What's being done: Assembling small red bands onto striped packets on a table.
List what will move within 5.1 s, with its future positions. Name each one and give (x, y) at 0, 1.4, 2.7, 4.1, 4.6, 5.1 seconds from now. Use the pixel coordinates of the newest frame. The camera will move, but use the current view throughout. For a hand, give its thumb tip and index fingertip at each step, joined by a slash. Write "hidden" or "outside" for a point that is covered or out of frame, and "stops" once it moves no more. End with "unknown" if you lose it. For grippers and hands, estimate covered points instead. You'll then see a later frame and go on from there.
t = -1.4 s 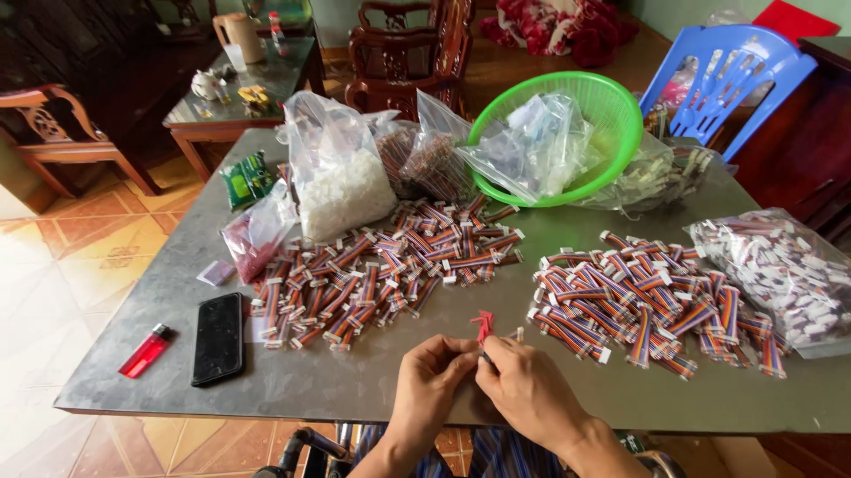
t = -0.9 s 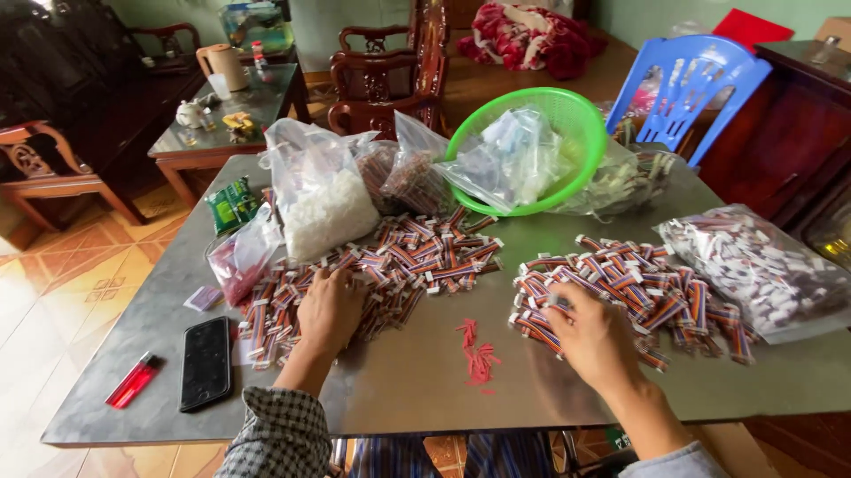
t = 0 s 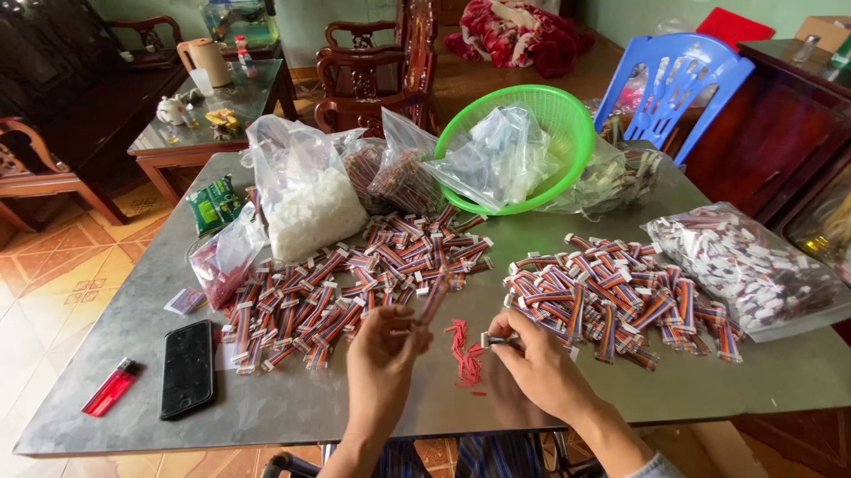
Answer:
small black tool with white tip: (499, 340) (471, 355) (507, 333) (501, 332) (489, 346) (470, 359)
striped ribbon cable: (429, 305) (461, 352) hidden hidden hidden hidden
striped ribbon cable: hidden hidden hidden (439, 307) (451, 326) (458, 349)
left hand: (422, 330)/(415, 319) (450, 352)/(454, 347) (363, 306)/(362, 297) (417, 336)/(416, 326) (424, 337)/(425, 326) (444, 350)/(451, 343)
right hand: (494, 345)/(493, 345) (468, 355)/(486, 370) (495, 343)/(496, 339) (489, 338)/(477, 339) (477, 349)/(466, 323) (450, 364)/(446, 343)

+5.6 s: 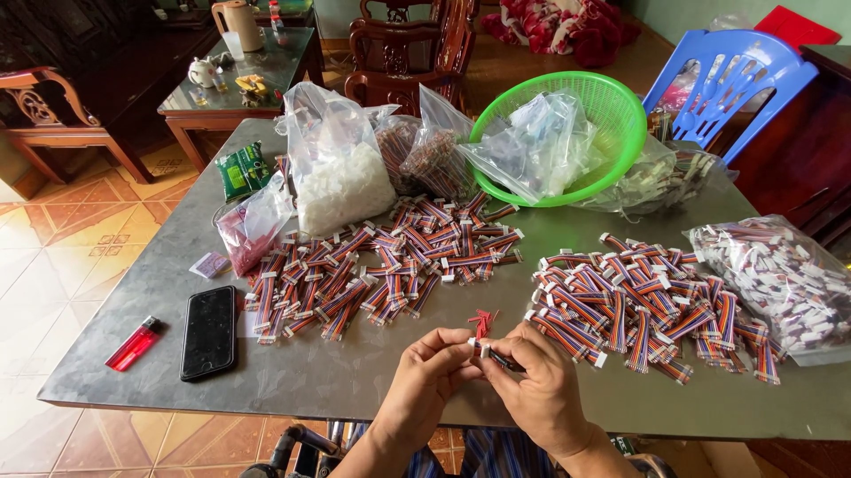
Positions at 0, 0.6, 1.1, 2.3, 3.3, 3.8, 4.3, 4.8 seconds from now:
small black tool with white tip: (500, 357) (531, 330) (519, 342) (513, 349) (521, 331) (498, 358) (499, 356) (487, 364)
striped ribbon cable: (487, 348) (506, 366) (510, 374) (508, 378) (493, 357) (482, 351) (479, 350) (475, 354)
left hand: (468, 347)/(472, 340) (478, 352)/(481, 345) (481, 358)/(485, 351) (479, 354)/(482, 350) (470, 342)/(473, 327) (466, 348)/(468, 332) (463, 349)/(471, 336) (463, 348)/(469, 339)
right hand: (483, 352)/(487, 345) (508, 339)/(520, 352) (497, 351)/(502, 369) (489, 360)/(484, 366) (494, 342)/(496, 327) (478, 359)/(476, 339) (475, 362)/(479, 346) (473, 364)/(466, 343)

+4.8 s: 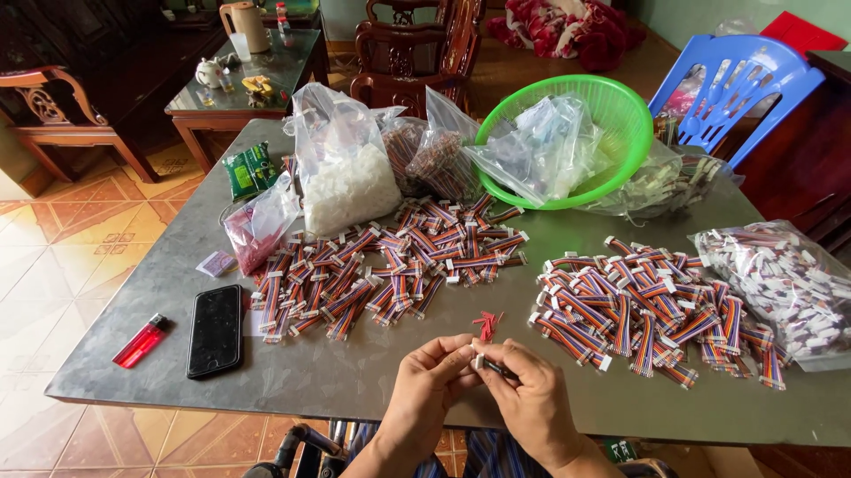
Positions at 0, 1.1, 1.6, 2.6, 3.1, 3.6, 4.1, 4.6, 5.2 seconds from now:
small black tool with white tip: (495, 366) (492, 354) (514, 363) (506, 372) (604, 311) (512, 315) (546, 320) (535, 353) (509, 361)
striped ribbon cable: (483, 356) (486, 350) (491, 362) (495, 385) (576, 326) hidden hidden hidden hidden
striped ribbon cable: hidden hidden hidden hidden hidden hidden (460, 306) (482, 324) (492, 348)
left hand: (470, 350)/(476, 341) (476, 353)/(478, 346) (475, 358)/(471, 341) (475, 357)/(453, 347) (378, 293)/(367, 270) (396, 275)/(395, 265) (445, 329)/(448, 317) (449, 337)/(448, 327) (477, 351)/(481, 341)
right hand: (480, 366)/(473, 345) (487, 357)/(501, 370) (490, 376)/(500, 371) (488, 386)/(476, 380) (576, 326)/(595, 301) (504, 325)/(508, 314) (525, 326)/(525, 326) (513, 359)/(499, 340) (485, 363)/(482, 342)

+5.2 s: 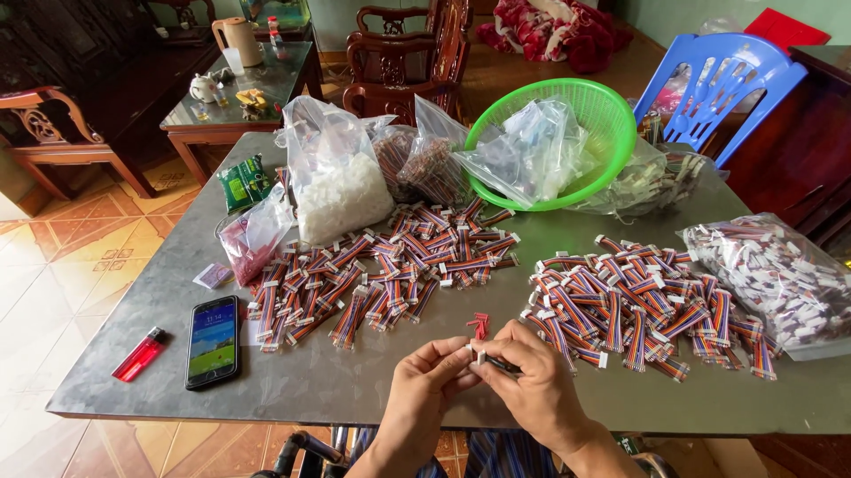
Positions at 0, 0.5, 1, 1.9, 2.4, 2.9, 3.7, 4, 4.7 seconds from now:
small black tool with white tip: (497, 361) (497, 355) (482, 355) (555, 331) (523, 350) (523, 360) (495, 366) (499, 356) (504, 350)
striped ribbon cable: (481, 349) (481, 351) (497, 342) hidden hidden hidden hidden hidden hidden
striped ribbon cable: hidden hidden hidden hidden (411, 282) (471, 319) (479, 349) stops
left hand: (467, 352)/(471, 343) (465, 349)/(466, 341) (470, 355)/(472, 349) (366, 296)/(361, 288) (416, 288)/(414, 280) (446, 334)/(443, 321) (470, 352)/(478, 342) (468, 349)/(472, 340) (464, 351)/(469, 345)
right hand: (475, 364)/(470, 343) (486, 357)/(505, 376) (478, 358)/(490, 371) (543, 341)/(540, 329) (523, 356)/(526, 355) (502, 363)/(487, 348) (477, 368)/(466, 338) (492, 359)/(514, 377) (491, 369)/(490, 336)

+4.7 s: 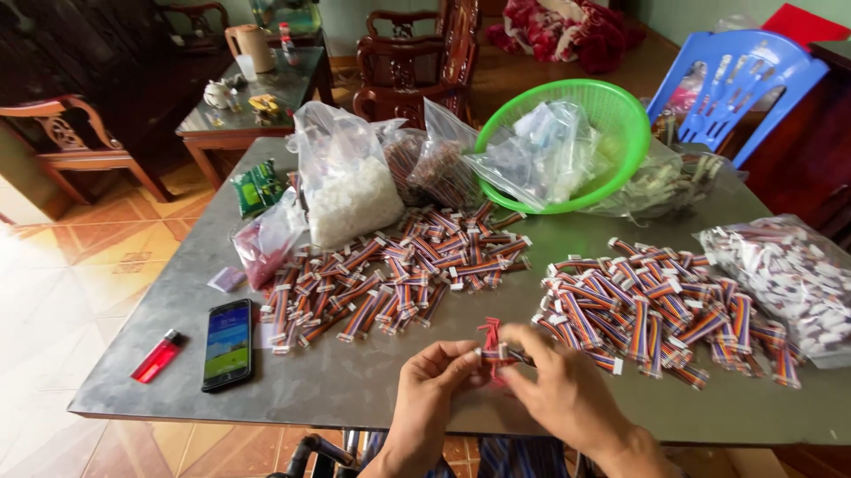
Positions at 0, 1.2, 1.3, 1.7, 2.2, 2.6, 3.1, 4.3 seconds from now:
small black tool with white tip: (515, 355) (514, 392) (520, 390) (562, 345) (533, 369) (522, 375) (522, 371) (513, 363)
striped ribbon cable: hidden hidden hidden hidden (503, 370) (498, 353) stops
left hand: (474, 356)/(479, 350) (374, 309)/(376, 291) (369, 306)/(378, 294) (387, 267)/(398, 253) (477, 347)/(477, 334) (481, 352)/(479, 340) (486, 357)/(492, 348) (487, 356)/(490, 352)
right hand: (502, 374)/(500, 341) (520, 401)/(520, 393) (515, 394)/(524, 393) (546, 349)/(535, 334) (522, 366)/(514, 336) (512, 370)/(500, 342) (496, 368)/(495, 350) (506, 373)/(508, 366)

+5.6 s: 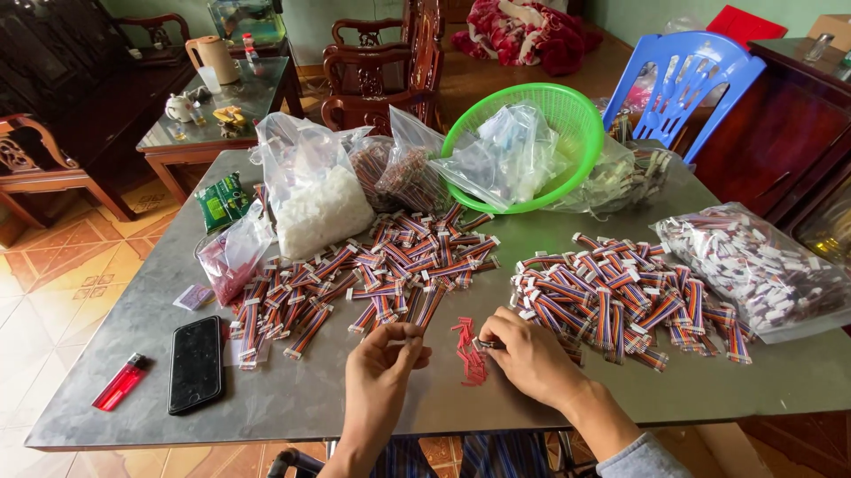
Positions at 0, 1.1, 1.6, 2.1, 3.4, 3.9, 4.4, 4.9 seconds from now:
small black tool with white tip: (488, 344) (502, 342) (498, 353) (477, 362) (482, 353) (506, 329) (512, 321) (536, 317)
striped ribbon cable: (424, 313) (451, 323) (464, 332) (465, 351) (463, 356) hidden hidden hidden
left hand: (419, 338)/(423, 334) (422, 346)/(425, 333) (432, 348)/(432, 338) (449, 357)/(453, 346) (447, 359)/(449, 357) (349, 334)/(345, 329) (354, 314)/(367, 296) (426, 338)/(432, 327)
right hand: (497, 352)/(490, 344) (499, 348)/(474, 338) (480, 359)/(465, 353) (455, 368)/(454, 348) (479, 364)/(476, 357) (496, 341)/(497, 329) (522, 328)/(516, 319) (524, 321)/(515, 310)

